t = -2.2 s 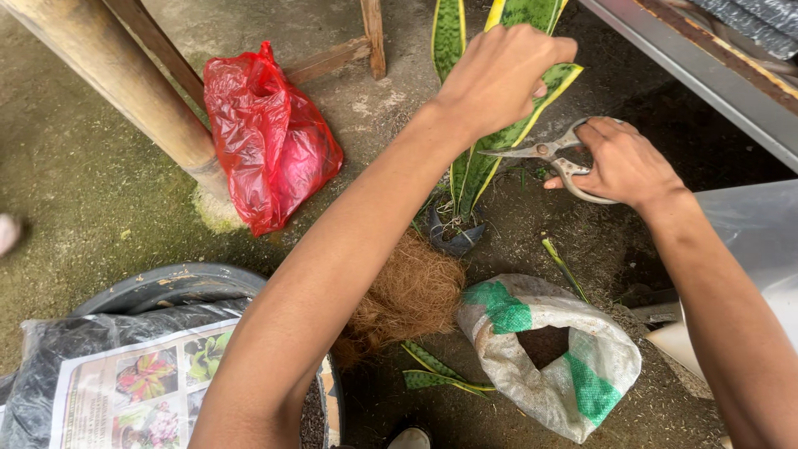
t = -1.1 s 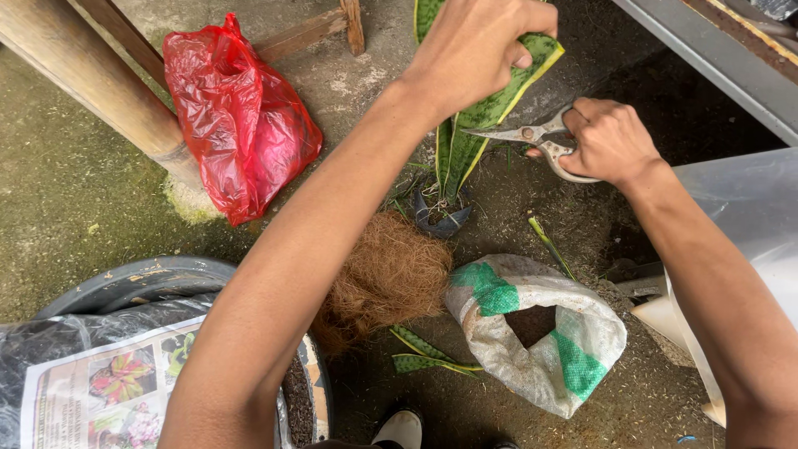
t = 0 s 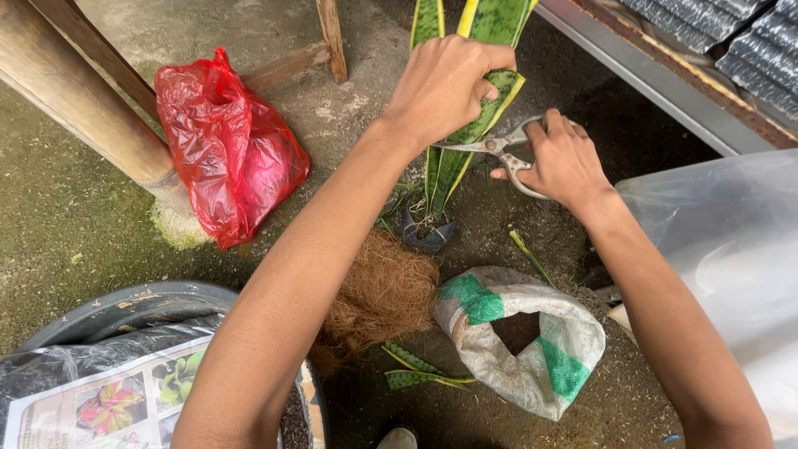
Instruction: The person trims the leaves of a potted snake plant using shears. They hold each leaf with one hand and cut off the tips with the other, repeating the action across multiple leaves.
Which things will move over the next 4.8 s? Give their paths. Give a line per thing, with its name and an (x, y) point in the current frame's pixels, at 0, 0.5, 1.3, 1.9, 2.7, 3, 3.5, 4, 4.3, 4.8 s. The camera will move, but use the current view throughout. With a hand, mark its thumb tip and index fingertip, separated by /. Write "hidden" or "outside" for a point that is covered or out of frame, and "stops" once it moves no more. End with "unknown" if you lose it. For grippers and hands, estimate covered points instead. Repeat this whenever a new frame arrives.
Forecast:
metal shears: (499, 147) (536, 155) (550, 355) (565, 378) (523, 331) (548, 321) (525, 408) (499, 420) (495, 412) (495, 392)
rectangular snake plant leaf cutting: (486, 106) (511, 73) (482, 351) (449, 299) (477, 322) (467, 302) (440, 279) (431, 270) (456, 289) (444, 273)
left hand: (492, 86)/(506, 75) (504, 58)/(503, 34) (494, 320)/(486, 300) (448, 305)/(443, 289) (471, 320)/(455, 304) (466, 322)/(467, 310) (435, 296)/(432, 284) (422, 282)/(410, 273) (443, 301)/(434, 288) (433, 285)/(427, 275)
right hand: (496, 179)/(537, 135) (537, 179)/(581, 161) (505, 390)/(521, 389) (549, 410)/(544, 422) (489, 365)/(486, 342) (527, 341)/(509, 343) outside/(508, 441) outside outside (517, 420)/(485, 437)

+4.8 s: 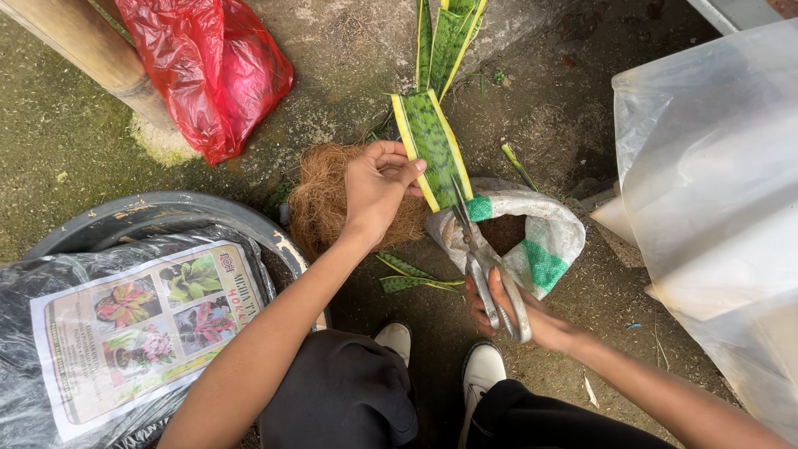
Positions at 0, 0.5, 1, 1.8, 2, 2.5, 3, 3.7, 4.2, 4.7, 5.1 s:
metal shears: (480, 256) (470, 251) (465, 252) (460, 241) (460, 240) (459, 236) (460, 240) (463, 226) (464, 212) stops
rectangular snake plant leaf cutting: (431, 150) (429, 144) (428, 146) (438, 164) (440, 163) (446, 173) (445, 177) (443, 182) (448, 176) (448, 182) (450, 189)
left hand: (421, 161)/(415, 154) (418, 154)/(412, 146) (416, 155)/(410, 148) (426, 171)/(422, 170) (427, 169)/(424, 169) (432, 180)/(428, 177) (433, 185)/(428, 183) (435, 192)/(432, 190) (435, 188)/(433, 189) (436, 194)/(432, 194) (439, 201)/(433, 202)
right hand: (498, 272)/(471, 299) (492, 263)/(464, 286) (483, 263)/(459, 288) (481, 249)/(455, 277) (471, 252)/(460, 284) (473, 238)/(452, 269) (476, 246)/(438, 274) (487, 211)/(462, 236) (477, 215)/(452, 240) (469, 227)/(461, 258) (472, 220)/(454, 246)

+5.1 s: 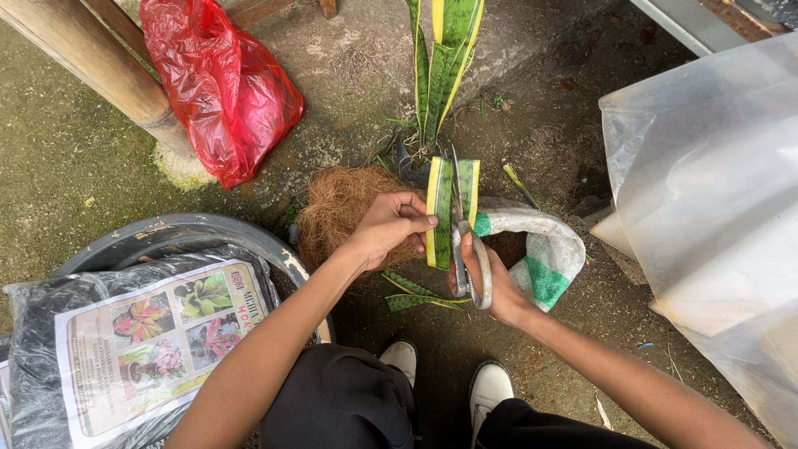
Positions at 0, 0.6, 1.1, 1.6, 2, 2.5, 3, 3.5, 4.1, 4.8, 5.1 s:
metal shears: (461, 229) (453, 310) (478, 286) (485, 265) (484, 261) (489, 249) (518, 217) (513, 210) (510, 207) (502, 193) (514, 150)
rectangular snake plant leaf cutting: (446, 210) (423, 296) (396, 272) (412, 280) (365, 294) (385, 292) stops
narrow snake plant leaf strip: hidden hidden hidden hidden (408, 313) (424, 330) stops
pointed snake plant leaf: (416, 35) (416, 35) (416, 35) (416, 35) (416, 35) (416, 35) (416, 35) (416, 35) (416, 35) outside outside
left hand: (434, 220)/(428, 222) (418, 303)/(420, 293) (388, 282)/(401, 261) (395, 290)/(405, 279) (396, 292)/(410, 282) (420, 244)/(413, 247) (417, 67)/(451, 29) (416, 88)/(442, 64) (409, 30)/outside outside outside
right hand: (465, 238)/(450, 263) (449, 319)/(443, 332) (465, 304)/(472, 313) (472, 288)/(483, 287) (472, 281)/(484, 281) (476, 270)/(486, 273) (501, 233)/(505, 242) (499, 223)/(509, 229) (497, 221)/(508, 229) (490, 208)/(493, 222) (502, 167)/(500, 185)

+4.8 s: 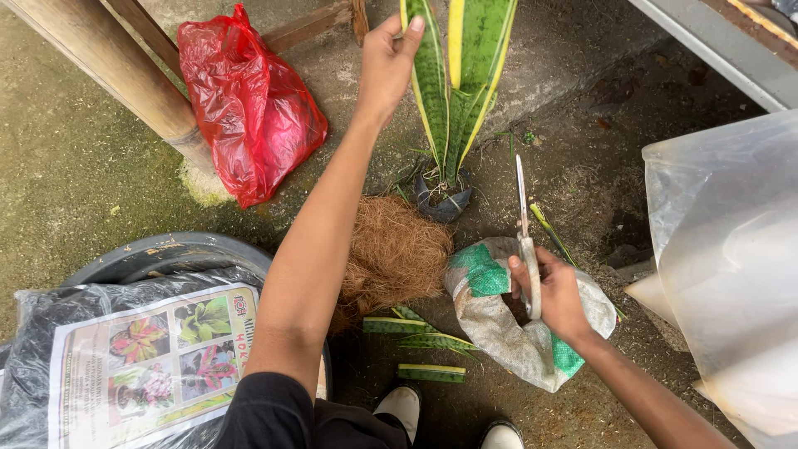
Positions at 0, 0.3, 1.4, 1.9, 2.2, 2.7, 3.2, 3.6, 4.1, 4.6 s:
metal shears: (526, 244) (543, 201) (495, 123) (501, 121) (493, 124) (491, 117) (505, 117) (495, 122) (500, 122) (527, 136)
pointed snake plant leaf: (426, 56) (435, 60) (407, 41) (415, 45) (412, 46) (419, 11) outside outside outside outside
left hand: (424, 22)/(434, 32) (450, 24)/(457, 26) (454, 24)/(457, 23) (464, 26)/(463, 25) (468, 24)/(469, 20) (465, 20)/(468, 10) (475, 4)/outside (474, 3)/outside outside outside
right hand: (511, 261)/(513, 274) (528, 219)/(525, 235) (508, 164)/(532, 98) (521, 144)/(550, 114) (494, 162)/(537, 111) (498, 153)/(534, 98) (514, 141)/(552, 115) (499, 155)/(529, 100) (518, 147)/(548, 119) (543, 161)/(573, 133)

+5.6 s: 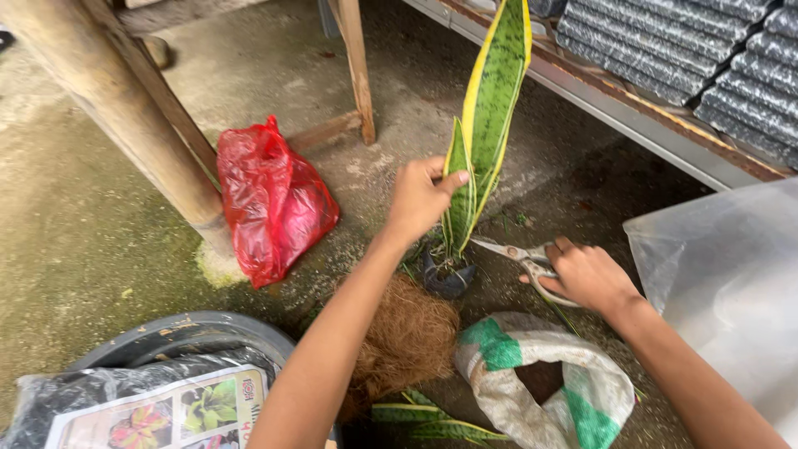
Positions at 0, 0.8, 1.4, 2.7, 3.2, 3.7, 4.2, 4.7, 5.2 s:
metal shears: (521, 256) (520, 277) (553, 335) (547, 347) (535, 388) outside (510, 445) (510, 440) (501, 437)
pointed snake plant leaf: (458, 187) (464, 209) (464, 265) (484, 345) (449, 297) (444, 297) (459, 317) (461, 318) (468, 316)
left hand: (466, 176)/(469, 177) (472, 193)/(475, 188) (466, 248)/(463, 249) (483, 366)/(489, 350) (449, 327)/(444, 326) (443, 325)/(442, 321) (459, 340)/(452, 339) (460, 337)/(456, 340) (463, 341)/(461, 345)
right hand: (531, 281)/(557, 252) (540, 306)/(565, 271) (569, 365)/(598, 342) (502, 388)/(517, 393) (532, 429)/outside outside outside outside outside

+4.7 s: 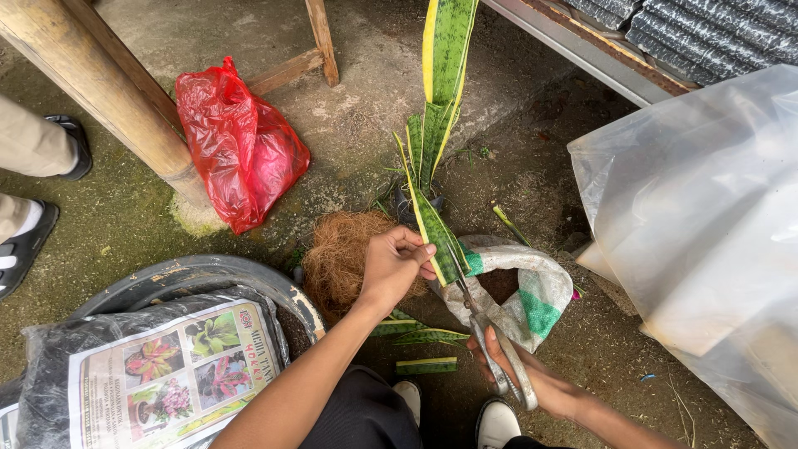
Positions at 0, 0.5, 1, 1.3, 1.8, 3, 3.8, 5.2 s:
metal shears: (479, 324) (472, 322) (465, 319) (470, 311) (460, 316) (432, 276) (447, 271) (442, 281)
pointed snake plant leaf: (433, 229) (439, 227) (435, 229) (447, 241) (438, 240) (421, 231) (435, 236) (429, 245)
left hand: (433, 245)/(430, 249) (435, 248)/(434, 252) (434, 253)/(431, 258) (441, 267)/(438, 270) (432, 220)/(426, 224) (415, 221)/(411, 228) (429, 226)/(426, 232) (424, 226)/(421, 233)
right hand: (495, 331)/(474, 355) (481, 332)/(474, 364) (471, 324)/(466, 362) (477, 317)/(469, 352) (454, 314)/(456, 346) (448, 269)/(419, 287) (457, 274)/(431, 287) (435, 286)/(427, 312)

